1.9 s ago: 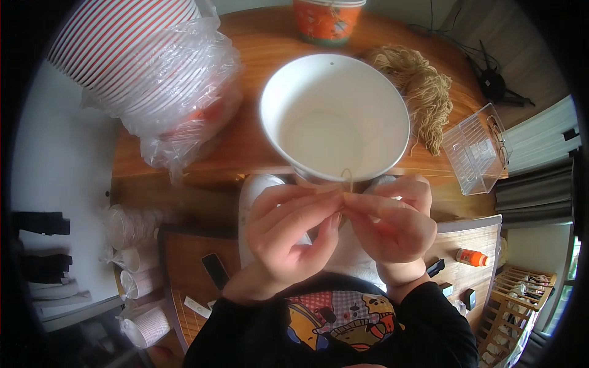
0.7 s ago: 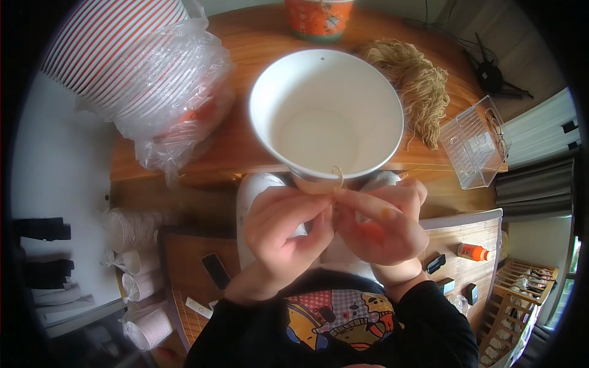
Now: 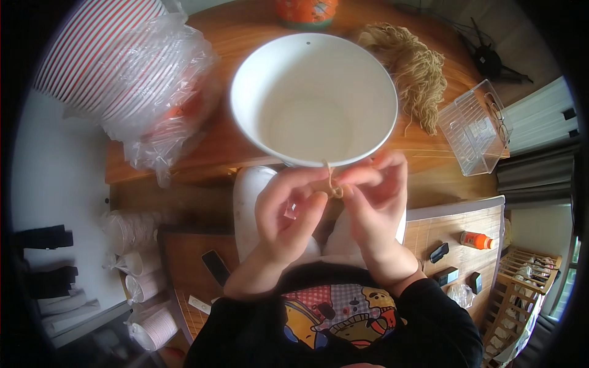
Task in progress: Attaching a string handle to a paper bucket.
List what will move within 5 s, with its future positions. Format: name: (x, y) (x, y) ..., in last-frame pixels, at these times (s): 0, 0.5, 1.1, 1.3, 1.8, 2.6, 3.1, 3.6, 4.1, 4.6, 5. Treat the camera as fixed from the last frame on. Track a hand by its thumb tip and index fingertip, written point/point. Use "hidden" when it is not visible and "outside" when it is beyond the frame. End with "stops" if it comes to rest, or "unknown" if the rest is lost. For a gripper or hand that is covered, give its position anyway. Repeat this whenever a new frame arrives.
piece of twine string: (332, 187) (326, 178) (328, 175) (328, 174) (326, 176) (325, 172) (327, 170) (331, 184) (329, 190) (335, 189) (333, 187)
left hand: (319, 198)/(321, 175) (313, 186)/(321, 173) (314, 182)/(322, 167) (321, 181)/(327, 170) (322, 181)/(322, 170) (326, 176)/(324, 170) (324, 178)/(322, 175) (325, 182)/(321, 179) (320, 179)/(314, 175) (325, 190)/(327, 184) (327, 200)/(332, 196)
right hand: (339, 189)/(376, 162) (332, 181)/(359, 155) (332, 181)/(351, 159) (333, 178)/(352, 158) (332, 176)/(353, 157) (332, 177)/(352, 157) (332, 189)/(353, 167) (339, 195)/(367, 182) (337, 195)/(366, 183) (336, 212)/(335, 199) (334, 211)/(334, 205)

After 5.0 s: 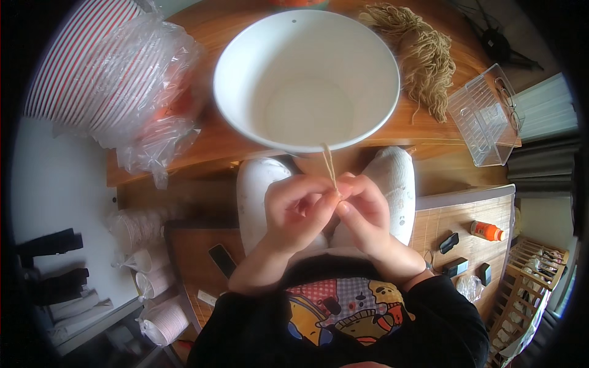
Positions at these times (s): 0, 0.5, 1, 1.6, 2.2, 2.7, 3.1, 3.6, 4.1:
piece of twine string: (334, 182) (334, 188) (338, 186) (345, 195) (341, 201) (340, 199) (342, 186) (350, 179) (359, 182)
left hand: (328, 197)/(333, 191) (326, 200)/(334, 196) (328, 197)/(335, 194) (320, 163)/(341, 153) (320, 156)/(340, 149) (319, 154)/(337, 149) (309, 169)/(292, 161) (315, 146)/(300, 123) (314, 152)/(300, 149)
right hand: (336, 207)/(335, 201) (342, 209)/(341, 204) (342, 213)/(341, 210) (347, 228)/(352, 225) (340, 242)/(347, 237) (340, 236)/(347, 233) (345, 227)/(359, 216) (359, 207)/(372, 195) (386, 219)/(399, 213)

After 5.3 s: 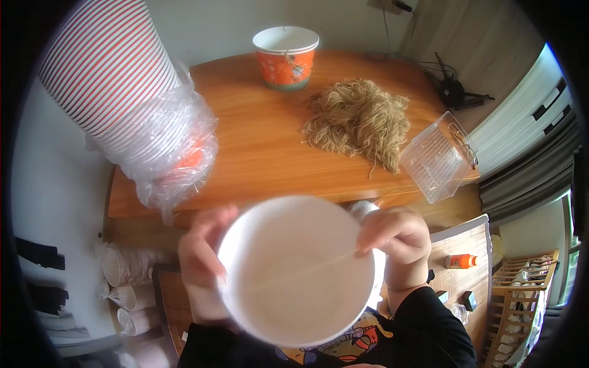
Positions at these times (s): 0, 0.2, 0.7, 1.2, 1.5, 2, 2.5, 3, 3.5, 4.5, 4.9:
paper bucket with white interior: (296, 270) (298, 208) (319, 156) (299, 165) stops
piece of twine string: (322, 260) (350, 211) (338, 179) (307, 190) (325, 195) (355, 176) (355, 173) (355, 172) (354, 171) stops
left hand: (218, 280)/(220, 269) (197, 227)/(191, 201) (293, 260)/(295, 253) (304, 236)/(318, 214) (266, 229)/(292, 230) (255, 234)/(279, 248) (303, 240)/(320, 252) (324, 253)/(341, 246) (338, 266)/(339, 261) (317, 231)/(327, 239) (313, 226)/(328, 240)
right hand: (375, 245)/(365, 243) (376, 223)/(369, 216) (350, 204)/(348, 188) (312, 223)/(320, 199) (335, 216)/(342, 199) (366, 194)/(376, 177) (341, 246)/(351, 223) (337, 248)/(357, 225) (334, 259)/(363, 229) (368, 237)/(373, 213) (344, 240)/(368, 223)

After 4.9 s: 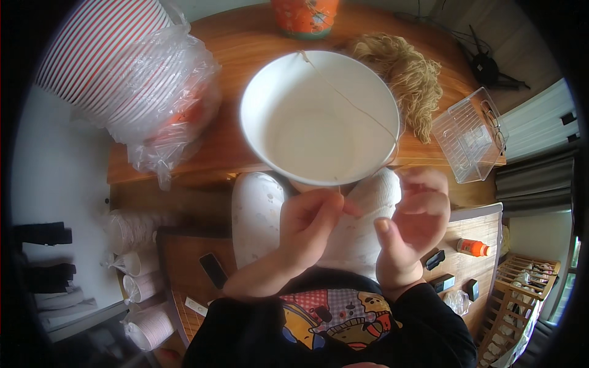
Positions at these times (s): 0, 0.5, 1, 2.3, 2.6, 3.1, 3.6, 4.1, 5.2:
piece of twine string: (385, 129) (375, 120) (374, 120) (381, 128) (381, 134) (379, 142) (379, 143) (380, 144) (375, 145)
left hand: (332, 198)/(348, 214) (328, 192)/(347, 192) (331, 201)/(348, 189) (322, 202)/(319, 193) (315, 194)/(313, 183) (327, 201)/(330, 187) (328, 197)/(335, 189) (329, 200)/(333, 183) (334, 206)/(327, 188)
right hand: (370, 221)/(401, 203) (324, 223)/(339, 170) (327, 208)/(349, 174) (333, 194)/(338, 177) (342, 196)/(348, 184) (341, 208)/(348, 199) (347, 203)/(373, 185) (347, 198)/(365, 184) (342, 204)/(356, 191)

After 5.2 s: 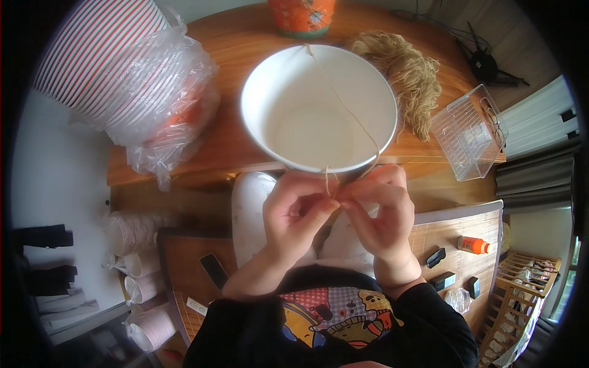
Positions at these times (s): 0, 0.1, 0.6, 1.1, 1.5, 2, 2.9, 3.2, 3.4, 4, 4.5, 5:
piece of twine string: (374, 143) (373, 143) (373, 144) (372, 146) (374, 144) (373, 145) (372, 141) (366, 139) stops
left hand: (333, 204)/(326, 186) (330, 202)/(326, 188) (328, 205)/(325, 188) (328, 199)/(327, 188) (327, 198)/(325, 186) (325, 198)/(323, 181) (324, 194)/(317, 181) (322, 187)/(317, 177) (318, 185)/(312, 176) (320, 183)/(314, 175) (318, 183)/(313, 179) (314, 192)/(311, 182)
right hand: (341, 202)/(355, 188) (340, 203)/(359, 189) (338, 209)/(357, 192) (348, 193)/(360, 191) (343, 193)/(362, 187) (337, 203)/(349, 193) (333, 201)/(355, 191) (333, 193)/(349, 188) (328, 192)/(340, 183) (331, 192)/(347, 193) (329, 189)/(337, 188) (331, 190)/(338, 187)

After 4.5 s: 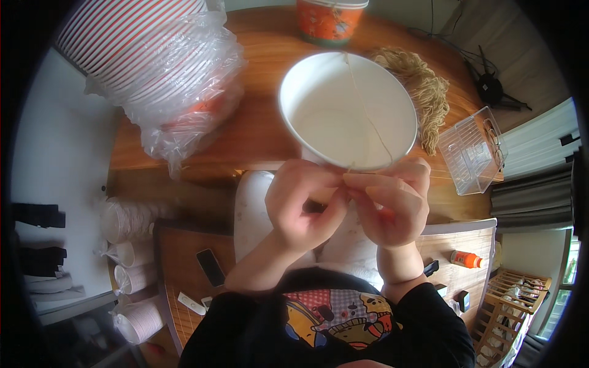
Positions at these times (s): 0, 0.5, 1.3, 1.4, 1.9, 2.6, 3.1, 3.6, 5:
right hand: (349, 191)/(361, 189) (351, 192)/(362, 189) (352, 189)/(369, 193) (353, 190)/(370, 196) (355, 191)/(379, 187) (357, 189)/(389, 187) (355, 188)/(388, 181) (358, 190)/(371, 185) (358, 198)/(360, 195)

